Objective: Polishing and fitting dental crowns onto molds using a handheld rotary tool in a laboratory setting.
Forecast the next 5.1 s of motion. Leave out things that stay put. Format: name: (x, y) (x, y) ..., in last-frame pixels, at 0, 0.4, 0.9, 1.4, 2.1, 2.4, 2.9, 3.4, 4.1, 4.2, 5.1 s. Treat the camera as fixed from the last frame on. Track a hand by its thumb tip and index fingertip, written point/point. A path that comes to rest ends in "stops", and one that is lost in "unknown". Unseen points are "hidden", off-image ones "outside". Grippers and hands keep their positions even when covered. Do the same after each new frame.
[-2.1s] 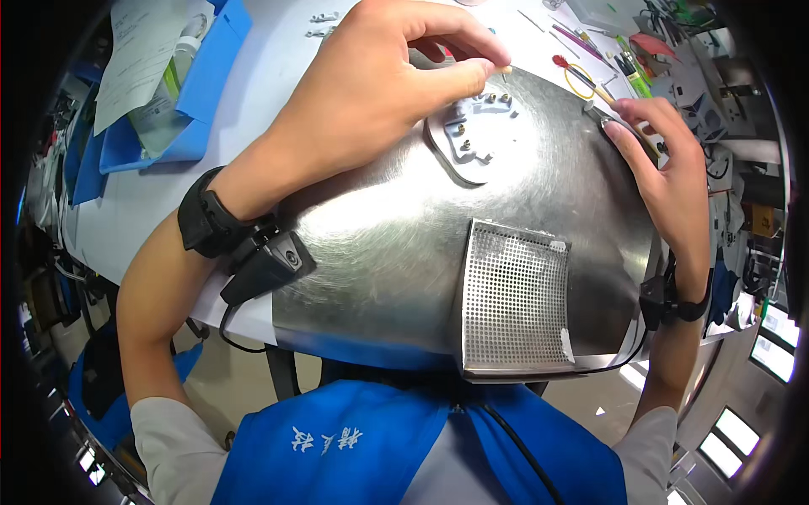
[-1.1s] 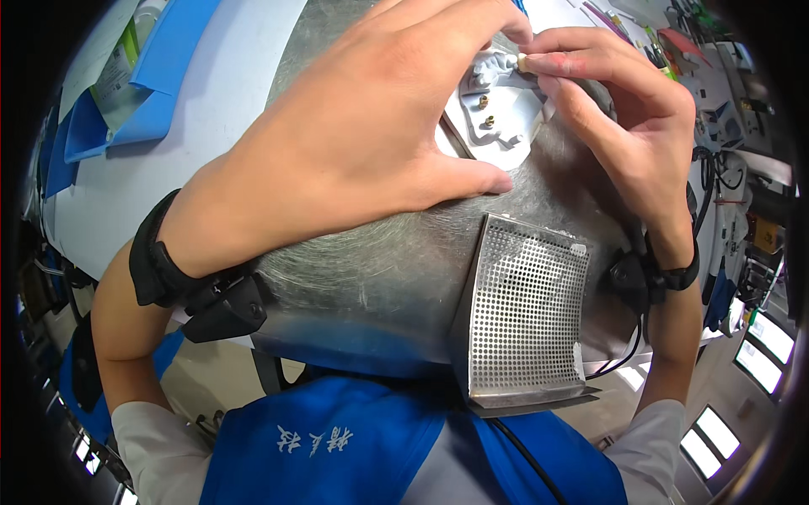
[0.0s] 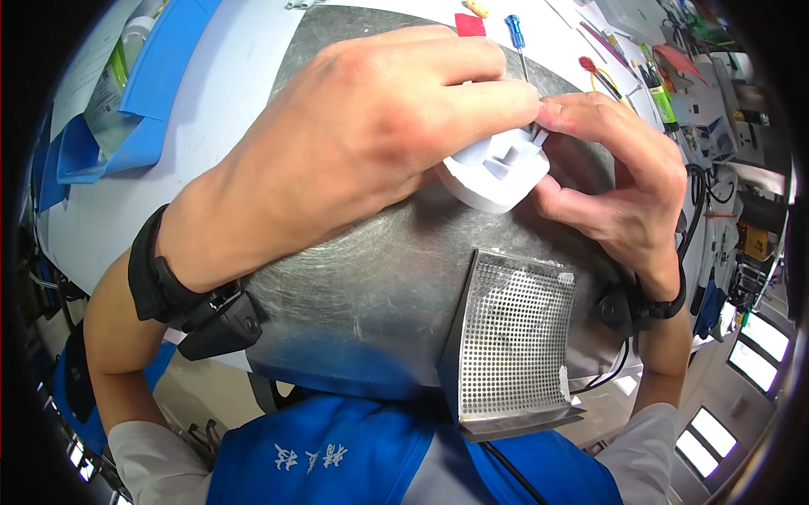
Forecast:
small ivory dental crown bridge: (520, 104) (518, 112) (526, 117) (570, 103) (777, 190) (781, 192) (671, 111) (546, 113) (553, 122) (557, 116) (609, 97)
white dental model with brass posts: (497, 162) (491, 152) (496, 152) (543, 148) (754, 331) (742, 332) (612, 165) (522, 156) (528, 164) (528, 161) (538, 157)
left hand: (464, 142)/(506, 98) (469, 187)/(521, 97) (509, 225)/(562, 94) (537, 245)/(588, 71) unknown
right hand: (546, 171)/(541, 114) (546, 175)/(537, 114) (547, 143)/(526, 100) (594, 128)/(573, 91) unknown

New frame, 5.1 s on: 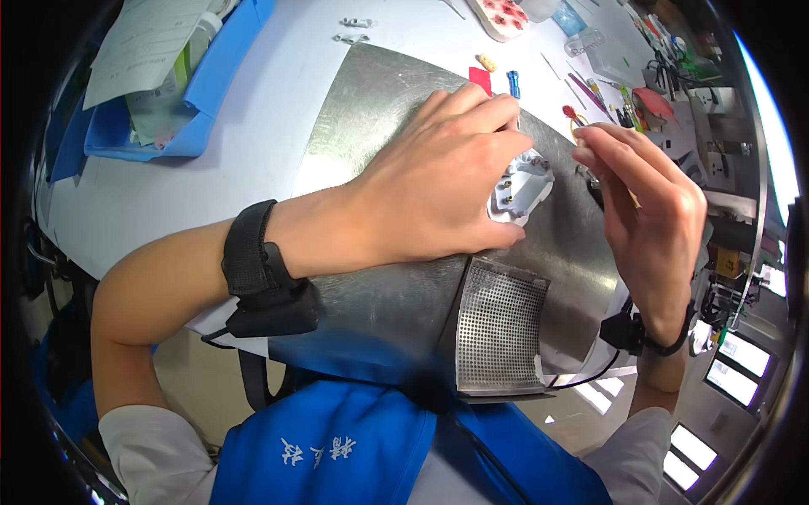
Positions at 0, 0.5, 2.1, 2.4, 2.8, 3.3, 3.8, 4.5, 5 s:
small ivory dental crown bridge: (580, 141) (559, 143) hidden (550, 154) (557, 150) (540, 148) (538, 147) (535, 147) (527, 149)
white dental model with brass posts: (520, 187) (508, 188) (508, 188) (508, 188) (508, 188) (508, 188) (508, 188) (510, 170) (507, 173)
red articulating paper: (480, 80) (477, 82) (531, 142) (540, 131) (544, 134) (549, 138) (553, 142) (531, 135) (526, 134)
left hand: (505, 220)/(527, 145) (462, 86)/(468, 61) (519, 127)/(509, 144) (528, 136)/(508, 142) (536, 146)/(523, 134) (540, 140)/(527, 138) (550, 139)/(540, 135) (504, 207)/(499, 143) (480, 221)/(507, 146)
right hand: (606, 150)/(604, 128) (562, 155)/(559, 141) (571, 162)/(569, 131) (567, 173)/(571, 154) (564, 167)/(566, 148) (547, 163)/(544, 137) (549, 162)/(544, 144) (565, 191)/(548, 143) (545, 192)/(535, 141)

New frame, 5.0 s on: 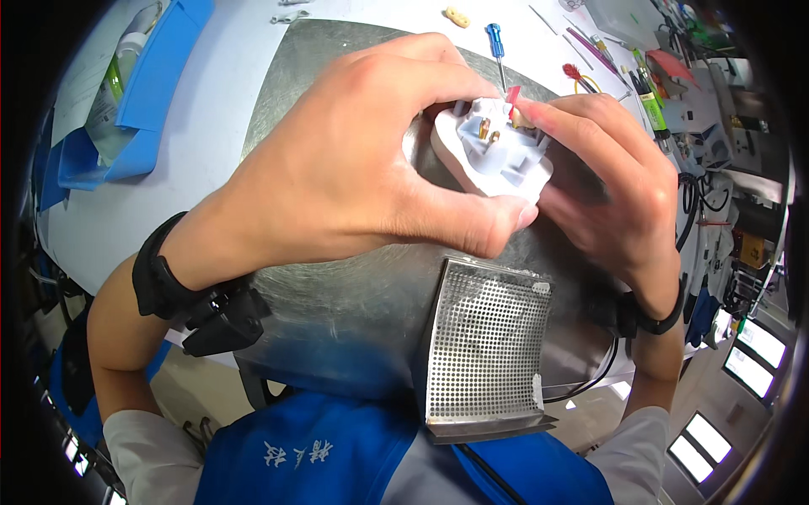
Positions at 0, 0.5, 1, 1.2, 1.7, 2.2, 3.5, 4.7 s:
small ivory dental crown bridge: (520, 117) (523, 113) (547, 105) (557, 102) (583, 96) (619, 163) (566, 281) (571, 279)
white dental model with brass posts: (493, 149) (492, 152) (503, 150) (502, 150) (506, 145) (489, 133) stops
red articulating paper: (512, 96) (520, 93) (529, 96) (528, 97) (517, 95) stops
handheld rotary tool with grinding disc: (614, 162) (614, 162) (614, 162) (614, 162) (614, 162) hidden (612, 276) (615, 275)
left hand: (461, 212)/(491, 114) (485, 196)/(505, 98) (507, 199)/(491, 114) (508, 195)/(489, 114) (513, 198)/(518, 99) (589, 159)/(615, 112) (555, 285)/(564, 265) (561, 284)/(569, 262)
right hand: (548, 171)/(528, 106) (537, 127)/(533, 102) (553, 126)/(539, 101) (558, 127)/(546, 107) (600, 114)/(590, 86) (630, 169)/(574, 150) (551, 279)/(616, 285) (552, 274)/(617, 281)

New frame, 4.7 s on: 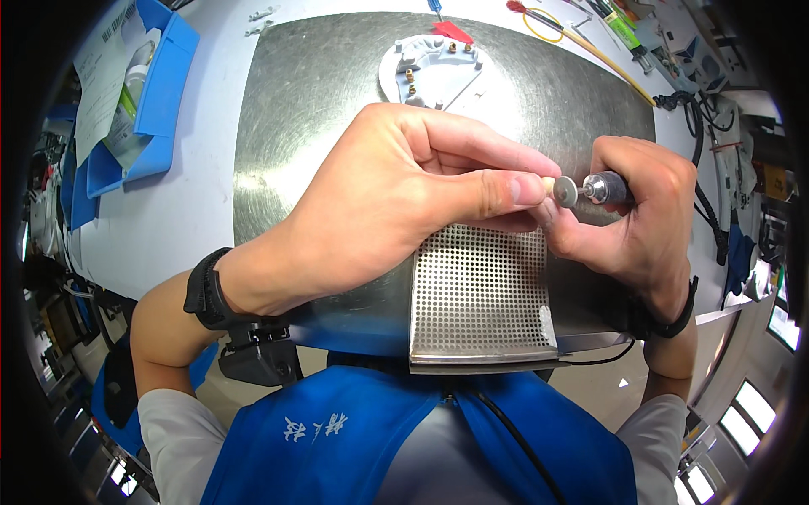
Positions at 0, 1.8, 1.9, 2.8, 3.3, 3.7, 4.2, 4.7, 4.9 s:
small ivory dental crown bridge: (549, 186) hidden hidden outside outside (481, 48) (471, 48) (476, 51) (480, 54)
white dental model with brass posts: (431, 73) (431, 73) (431, 73) (431, 73) (431, 73) (435, 86) (437, 77) (455, 82) (452, 86)
handheld rotary tool with grinding disc: (611, 188) hidden (613, 183) (610, 92) (558, 73) stops

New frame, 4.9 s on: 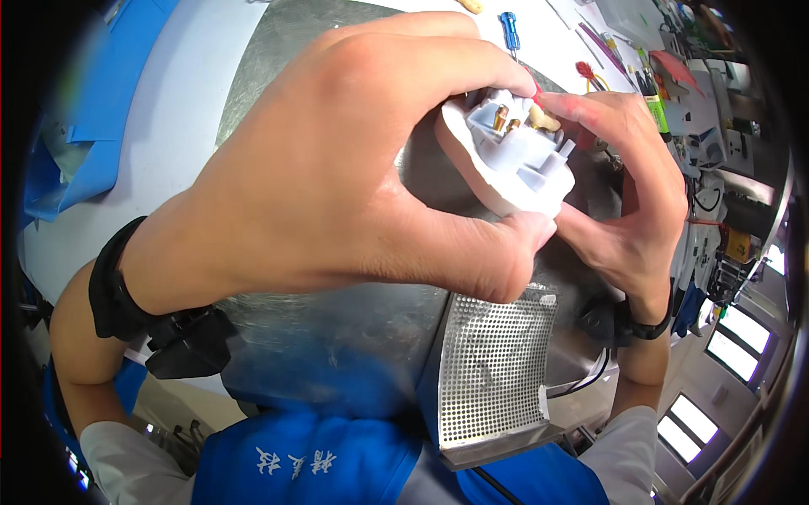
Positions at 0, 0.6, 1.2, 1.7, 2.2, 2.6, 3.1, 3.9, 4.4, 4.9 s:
small ivory dental crown bridge: (542, 119) (550, 113) (666, 130) (537, 146) (536, 124) (523, 119) (533, 141) (575, 99) (566, 117) (530, 126)
white dental model with brass posts: (508, 151) (533, 151) (506, 182) (495, 181) (496, 169) (476, 163) (487, 176) stops
red articulating paper: (537, 95) (537, 95) (537, 95) (537, 95) (537, 95) (537, 95) (537, 95) (524, 96) (510, 82) (510, 124)
left hand: (487, 235)/(532, 124) (482, 223)/(537, 116) (465, 228)/(525, 118) (464, 230)/(534, 125) (438, 233)/(532, 107) (412, 241)/(510, 91) (437, 224)/(534, 111) (534, 81)/(482, 56) (520, 76)/(479, 85) (523, 106)/(475, 111)
right hand: (557, 181)/(555, 99) (594, 150)/(565, 102) (640, 146)/(643, 116) (552, 163)/(551, 133) (538, 212)/(557, 114) (541, 190)/(542, 115) (558, 176)/(552, 117) (588, 119)/(575, 104) (580, 141)/(565, 113) (540, 144)/(536, 119)

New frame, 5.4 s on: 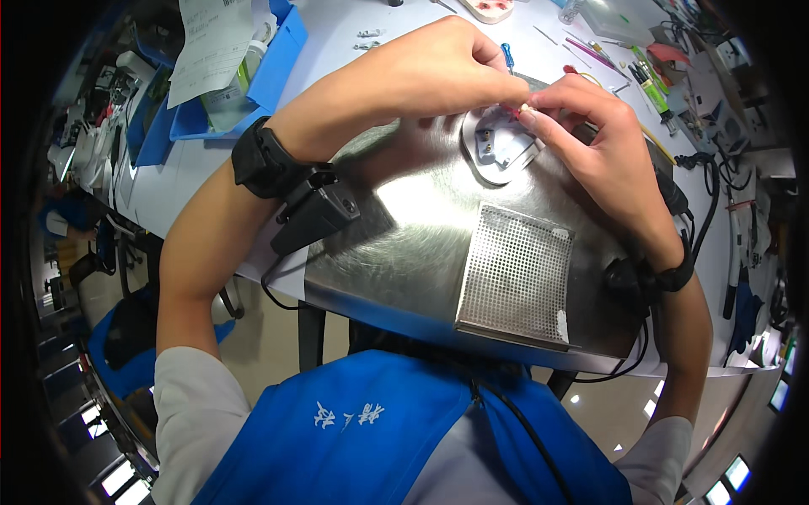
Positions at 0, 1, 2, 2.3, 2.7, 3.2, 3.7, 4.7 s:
red articulating paper: (514, 111) (513, 107) hidden hidden (515, 102) (512, 106) (514, 90) hidden
left hand: (523, 100)/(483, 111) (517, 84)/(506, 99) (541, 94)/(525, 72) (539, 82)/(521, 66) (526, 88)/(510, 78) (526, 83)/(523, 76) (511, 69)/(509, 76) (507, 174)/(511, 108)
right hand: (529, 118)/(529, 105) (533, 117)/(530, 105) (532, 119)/(529, 103) (534, 115)/(534, 103) (531, 121)/(531, 111) (530, 121)/(528, 108) (533, 123)/(531, 109) (557, 110)/(553, 95)

